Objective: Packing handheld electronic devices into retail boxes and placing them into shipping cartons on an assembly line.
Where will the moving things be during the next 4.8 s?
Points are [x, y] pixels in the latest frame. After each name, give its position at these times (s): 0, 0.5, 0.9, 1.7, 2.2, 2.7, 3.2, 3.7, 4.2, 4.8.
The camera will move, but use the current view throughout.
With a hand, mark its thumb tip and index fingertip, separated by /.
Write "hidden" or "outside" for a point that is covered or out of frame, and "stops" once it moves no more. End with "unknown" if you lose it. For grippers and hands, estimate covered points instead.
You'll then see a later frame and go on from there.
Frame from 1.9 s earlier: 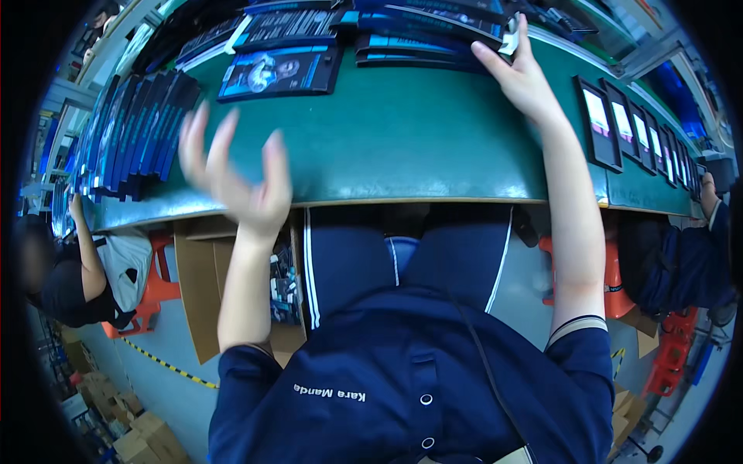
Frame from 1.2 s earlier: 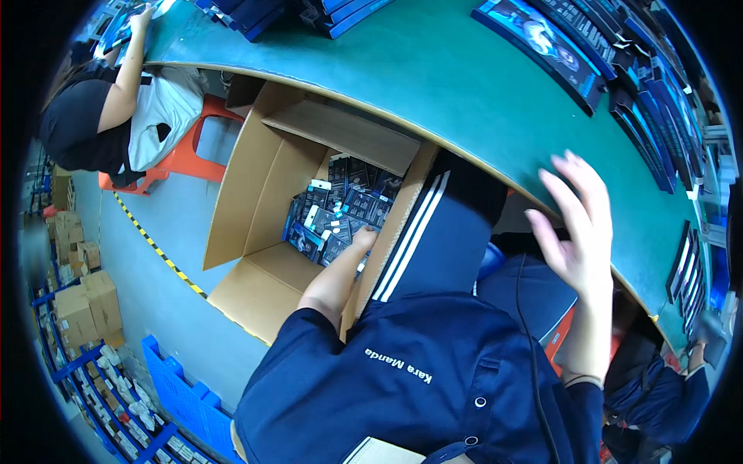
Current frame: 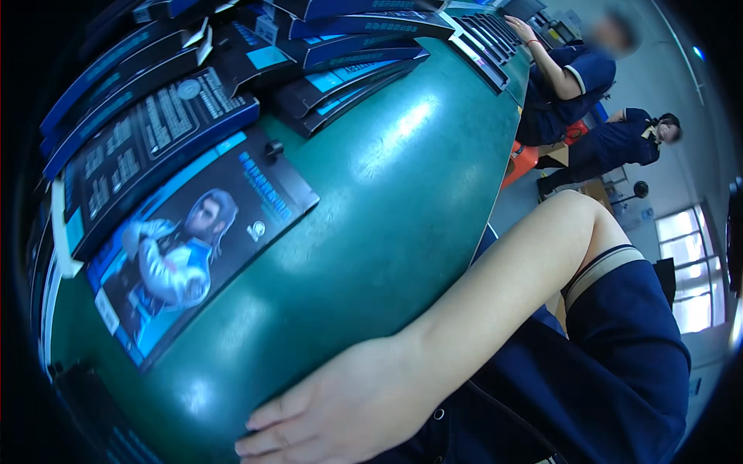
bundle of blue retail boxes: hidden hidden [346, 443] outside outside stops
left hand: [312, 282]/[311, 283] [318, 343]/[317, 339] [346, 444]/[330, 429] [439, 391]/[388, 372] [334, 421]/[330, 419] [371, 388]/[368, 391] [352, 381]/[344, 370] [355, 398]/[350, 395] [342, 378]/[326, 373] [345, 403]/[327, 393]
right hand: [342, 463]/outside outside [344, 453]/outside outside outside [329, 428]/outside [342, 439]/outside [345, 443]/outside [348, 433]/outside unknown

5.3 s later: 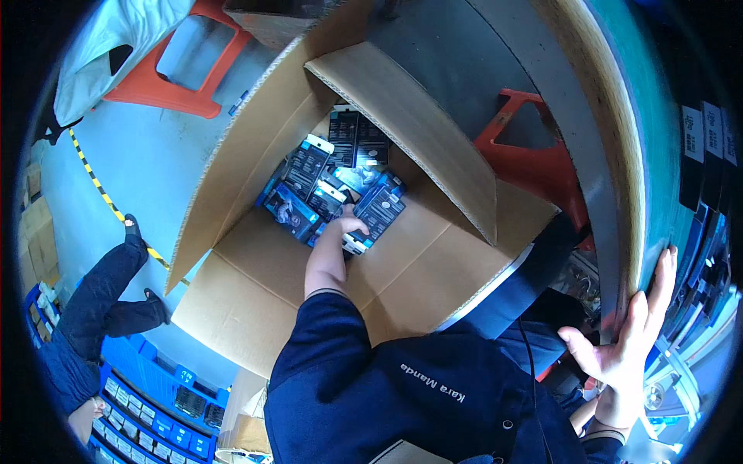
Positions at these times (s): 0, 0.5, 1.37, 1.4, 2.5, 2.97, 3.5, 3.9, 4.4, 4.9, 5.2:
blue and black retail box: [690, 252] [690, 252] [690, 252] [690, 252] [690, 252] [690, 252] [690, 252] [690, 252] [690, 252] [683, 253] [659, 286]
bundle of blue retail boxes: [374, 215] [374, 216] hidden hidden hidden [678, 404] [677, 398] hidden hidden hidden hidden
right hand: [564, 332]/[636, 285] [560, 331]/[632, 279] [562, 339]/[645, 306] [564, 363]/[650, 322] [657, 369]/[704, 339] [626, 365]/[678, 320] [619, 366]/[676, 313] unknown

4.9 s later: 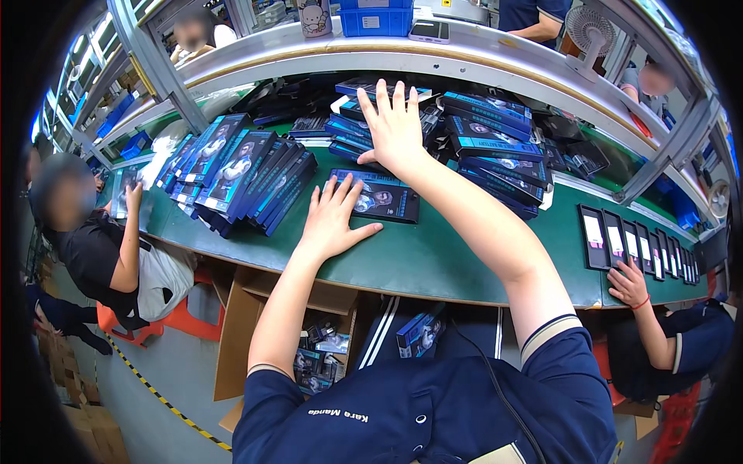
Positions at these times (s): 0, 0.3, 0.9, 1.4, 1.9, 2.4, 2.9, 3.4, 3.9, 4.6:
blue and black retail box: [376, 198] [373, 230] [394, 111] hidden hidden hidden hidden hidden hidden hidden
bundle of blue retail boxes: [377, 116] [394, 128] [394, 128] [394, 128] [408, 112] [413, 111] [406, 116] [401, 116] stops
blue and black retail box: [420, 334] [420, 334] [420, 334] [420, 334] [420, 334] [420, 334] [420, 334] [420, 334] [423, 331] [538, 162]
left hand: [374, 226]/[353, 180] [371, 252]/[364, 205] [373, 147]/[382, 87] [381, 129]/[350, 98] [396, 117]/[353, 88] [392, 109]/[357, 88] [390, 120]/[353, 97] [393, 127]/[355, 103] [415, 343]/[404, 321] [353, 276]/[333, 241]
right hand: [366, 159]/[363, 90] [370, 201]/[356, 149] [505, 189]/[523, 147] [501, 164]/[529, 127] [497, 191]/[518, 145] [488, 208]/[517, 153] [490, 216]/[514, 163] [482, 220]/[504, 170] [480, 314]/[515, 312] [568, 222]/[574, 196]

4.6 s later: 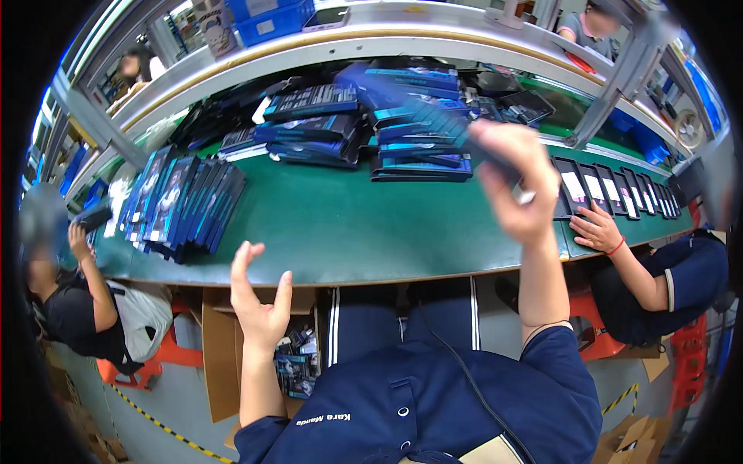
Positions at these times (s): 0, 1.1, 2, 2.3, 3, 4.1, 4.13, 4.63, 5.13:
large open cardboard carton: [265, 354] [265, 354] [273, 371] [270, 379] [239, 391] [256, 379] [256, 380] [237, 372] [243, 376]
blue and black retail box: [435, 116] [411, 77] hidden hidden hidden hidden hidden hidden hidden
left hand: [285, 274]/[256, 244] [292, 268]/[286, 243] [226, 380]/[205, 381] [227, 379]/[224, 391] [206, 412]/[205, 418] [316, 393]/[320, 393] [322, 386]/[326, 386] [328, 360]/[350, 356] [323, 363]/[344, 358]
right hand: [494, 174]/[490, 143] [502, 123]/[500, 88] [457, 259]/[452, 248] [324, 334]/[312, 320] [286, 322]/[288, 318] [257, 348]/[251, 345] [257, 345]/[252, 341] [252, 300]/[242, 292] [263, 303]/[252, 296]

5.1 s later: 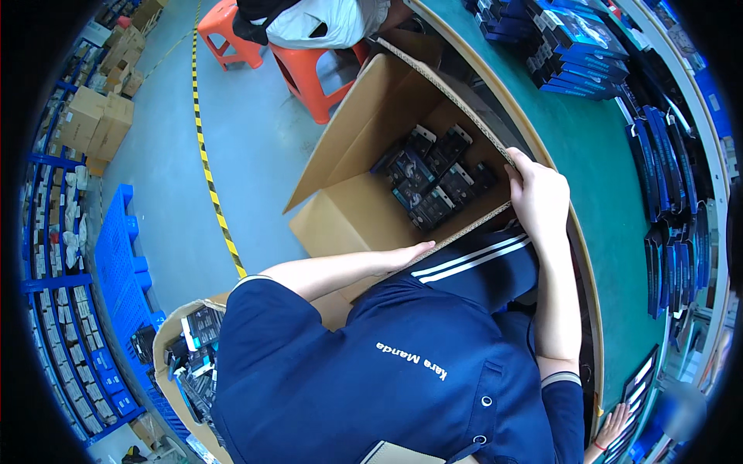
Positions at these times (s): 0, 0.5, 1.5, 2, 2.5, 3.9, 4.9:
large open cardboard carton: [401, 174] [434, 157] [420, 141] [439, 133] [437, 200] [448, 186] [433, 152]
bundle of blue retail boxes: hidden hidden [418, 206] [420, 231] [567, 96] [639, 201] [628, 171]
left hand: [435, 242]/[440, 255] [435, 226]/[434, 210] [448, 219]/[437, 192] [427, 237]/[431, 215] [524, 161]/[546, 120] [617, 172]/[630, 139] [413, 143]/[410, 139]
right hand: [512, 167]/[513, 150] [536, 206]/[534, 179] [537, 216]/[529, 175] [525, 202]/[525, 169] [509, 182]/[507, 170] [514, 182]/[516, 179] [526, 189]/[527, 166]

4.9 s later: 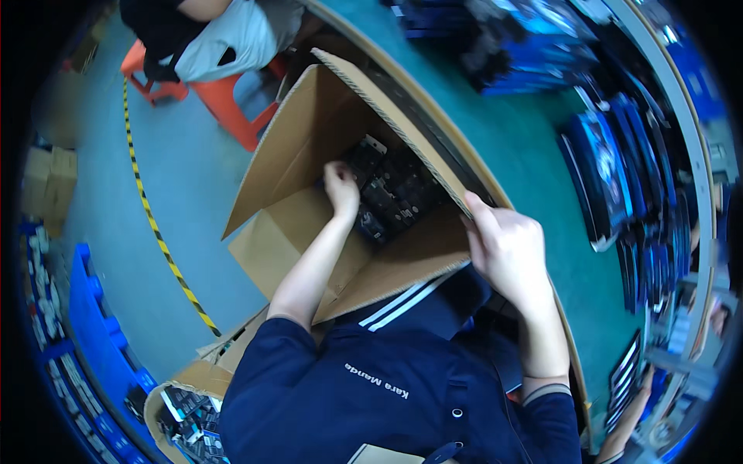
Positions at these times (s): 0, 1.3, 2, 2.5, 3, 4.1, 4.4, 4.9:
large open cardboard carton: [354, 203] [358, 167] [356, 174] [367, 168] [352, 171] [368, 236] [379, 235] [339, 205]
bundle of blue retail boxes: hidden hidden [412, 206] [382, 228] [347, 251] [657, 203] [650, 197] [649, 192]
left hand: [342, 170]/[338, 166] [415, 193]/[402, 162] [399, 224]/[404, 198] [379, 231]/[383, 225] [344, 257]/[354, 245] [614, 180]/[666, 208] [585, 218]/[650, 200] [347, 224]/[340, 223]
right hand: [472, 224]/[470, 199] [491, 236]/[481, 199] [489, 236]/[483, 204] [485, 235]/[480, 199] [478, 235]/[468, 190] [443, 204]/[446, 185] [447, 212]/[451, 185] [463, 218]/[454, 182]

